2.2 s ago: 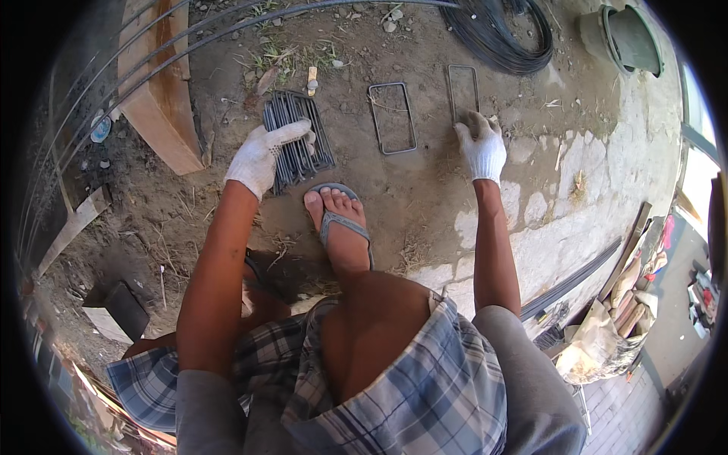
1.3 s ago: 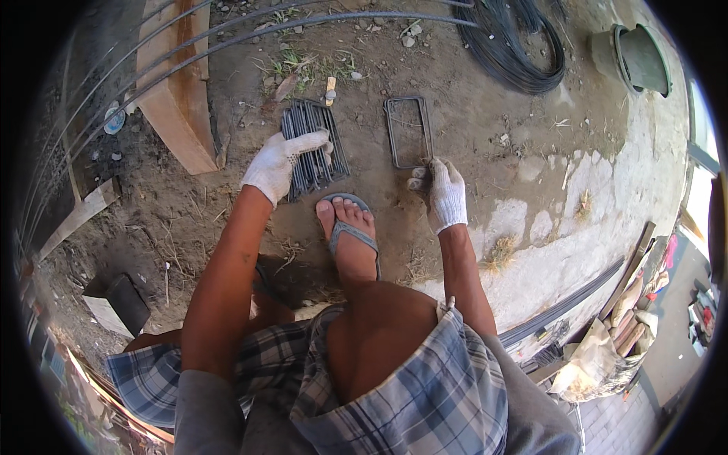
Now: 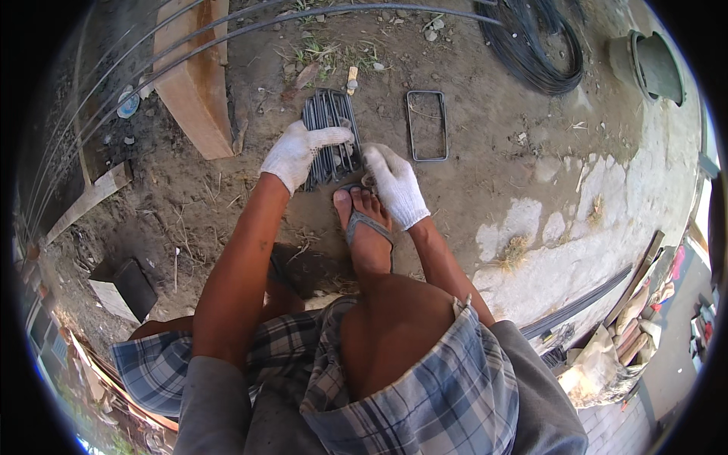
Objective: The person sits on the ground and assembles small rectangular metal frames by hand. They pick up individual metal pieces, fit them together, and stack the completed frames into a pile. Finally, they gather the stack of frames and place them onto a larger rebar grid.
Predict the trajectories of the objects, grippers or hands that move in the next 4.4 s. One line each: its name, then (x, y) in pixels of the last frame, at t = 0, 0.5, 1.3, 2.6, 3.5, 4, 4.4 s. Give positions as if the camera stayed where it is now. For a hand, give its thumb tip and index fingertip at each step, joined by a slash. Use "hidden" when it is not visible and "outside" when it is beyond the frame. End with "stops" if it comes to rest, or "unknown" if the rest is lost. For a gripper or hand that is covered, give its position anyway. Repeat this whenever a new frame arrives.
rectangular steel stirrup: (353, 136) (438, 123) (428, 128) stops
rectangular steel stirrup: hidden hidden hidden (355, 134) (460, 196) (457, 194) (454, 139)
right hand: (370, 156)/(365, 150) (460, 151)/(451, 145) (452, 148)/(442, 144) (373, 166)/(367, 151) (451, 217)/(483, 189) (452, 215)/(482, 191) (444, 165)/(479, 141)

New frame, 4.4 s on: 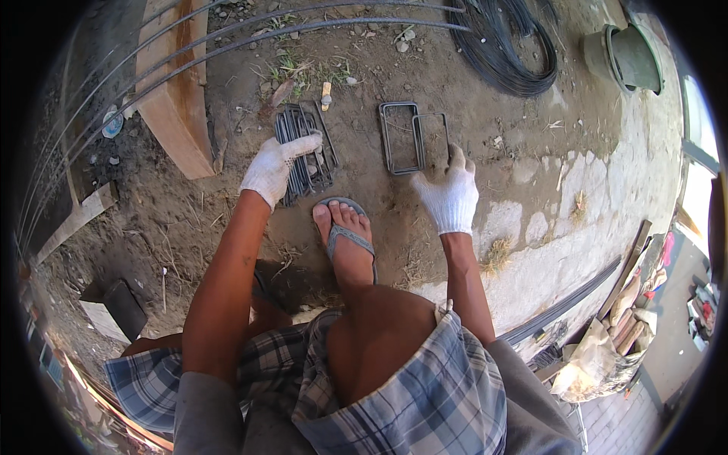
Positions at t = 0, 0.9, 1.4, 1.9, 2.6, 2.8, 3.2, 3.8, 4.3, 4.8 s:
rectangular steel stirrup: (430, 148) (404, 137) (404, 138) (404, 138) (404, 138) hidden hidden hidden hidden hidden
rectangular steel stirrup: hidden hidden (324, 145) (374, 139) (425, 146) (414, 141) (406, 139) (428, 145) (466, 178) (443, 203)
right hand: (421, 175)/(456, 148) (394, 164)/(431, 139) (335, 185)/(340, 174) (409, 168)/(398, 163) (440, 178)/(437, 167) (432, 173)/(430, 163) (427, 168)/(426, 160) (452, 171)/(452, 159) (471, 193)/(473, 191) (419, 225)/(428, 222)

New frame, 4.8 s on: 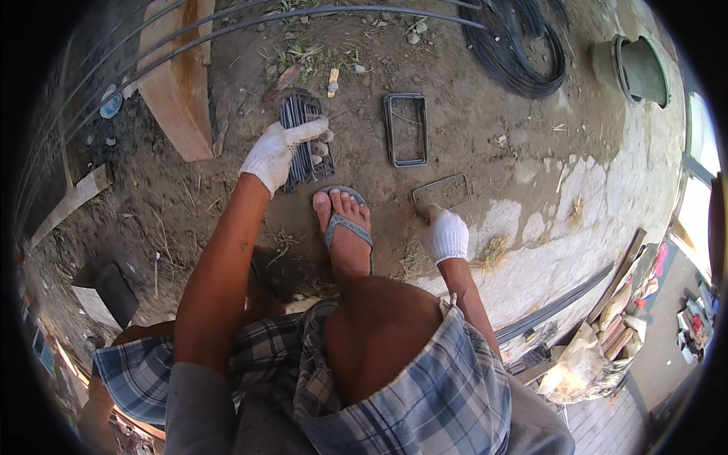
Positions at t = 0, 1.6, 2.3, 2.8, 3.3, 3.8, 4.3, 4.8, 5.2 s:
bundle of rectangular steel stirrups: (306, 138) (305, 137) (304, 138) (306, 141) (304, 141) (292, 135) (257, 127) (235, 138) (240, 136)
rectangular steel stirrup: (442, 197) (415, 132) (407, 128) stops
rectangular steel stirrup: hidden hidden hidden (323, 145) (332, 142) (347, 135) (335, 147) (399, 181) (352, 157)
left hand: (321, 122)/(324, 124) (321, 121)/(323, 121) (314, 126)/(320, 123) (322, 137)/(323, 130) (321, 135)/(325, 129) (303, 121)/(309, 123) (267, 103)/(274, 113) (239, 113)/(243, 127) (241, 113)/(246, 125)
right hand: (417, 218)/(425, 215) (399, 161)/(409, 167) (355, 165)/(358, 157) (325, 180)/(330, 173) (334, 160)/(335, 163) (347, 155)/(341, 158) (368, 151)/(366, 153) (425, 174)/(416, 162) (381, 167)/(385, 148)

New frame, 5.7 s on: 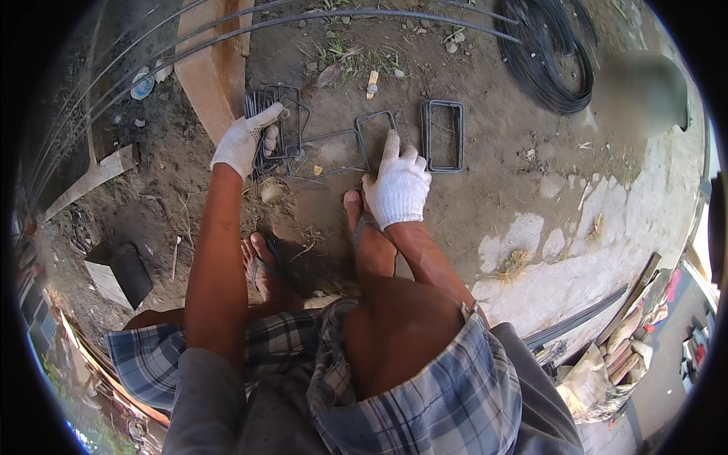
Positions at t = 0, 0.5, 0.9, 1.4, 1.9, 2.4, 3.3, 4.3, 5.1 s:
rectangular steel stirrup: (379, 144) (397, 142) (444, 128) (441, 132) (441, 132) (441, 132) (441, 132) hidden hidden
rectangular steel stirrup: (325, 155) (325, 155) (325, 155) (325, 155) (320, 165) (344, 164) (388, 171) (443, 132) (483, 187)
right hand: (366, 178)/(400, 134) (385, 177)/(431, 138) (426, 155)/(473, 129) (380, 170)/(397, 131) (334, 190)/(337, 178) (373, 195)/(363, 180) (412, 189)/(402, 181) (451, 137)/(470, 132) (505, 147)/(506, 141)

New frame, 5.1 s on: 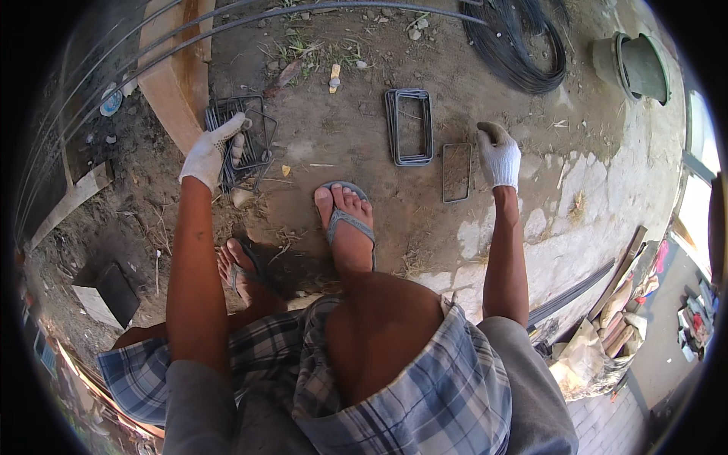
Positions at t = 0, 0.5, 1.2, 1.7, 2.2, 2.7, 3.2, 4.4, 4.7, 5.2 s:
rectangular steel stirrup: (457, 173) (456, 172) (486, 160) (489, 145) (412, 128) (404, 123) stops
rectangular steel stirrup: hidden hidden hidden hidden hidden hidden (266, 132) (362, 152) (327, 135) (325, 132)
right hand: (477, 131)/(478, 125) (472, 153)/(475, 142) (506, 167)/(508, 157) (492, 174)/(495, 167) (434, 150)/(434, 148) (431, 149)/(439, 146) (279, 156)/(285, 153) (354, 109)/(356, 98) (341, 121)/(361, 101) (316, 161)/(348, 103)

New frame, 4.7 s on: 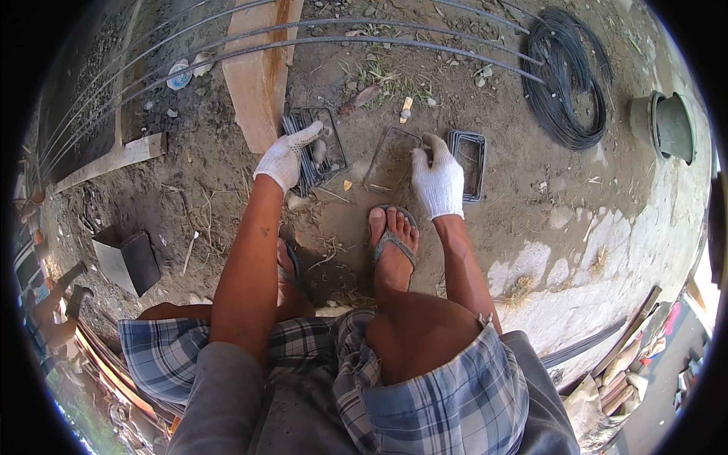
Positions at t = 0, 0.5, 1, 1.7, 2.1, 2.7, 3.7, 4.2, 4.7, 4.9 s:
rectangular steel stirrup: (392, 162) (388, 158) (393, 157) (471, 160) (466, 161) stops
rectangular steel stirrup: hidden hidden hidden hidden hidden (338, 141) (363, 141) (350, 139) stops
right hand: (408, 151)/(427, 135) (375, 183)/(414, 135) (385, 188)/(426, 141) (455, 185)/(498, 165) (448, 184)/(498, 164) (356, 167)/(360, 156) (384, 167)/(372, 161) (357, 171)/(366, 162) (338, 183)/(376, 154) (340, 185)/(377, 157)

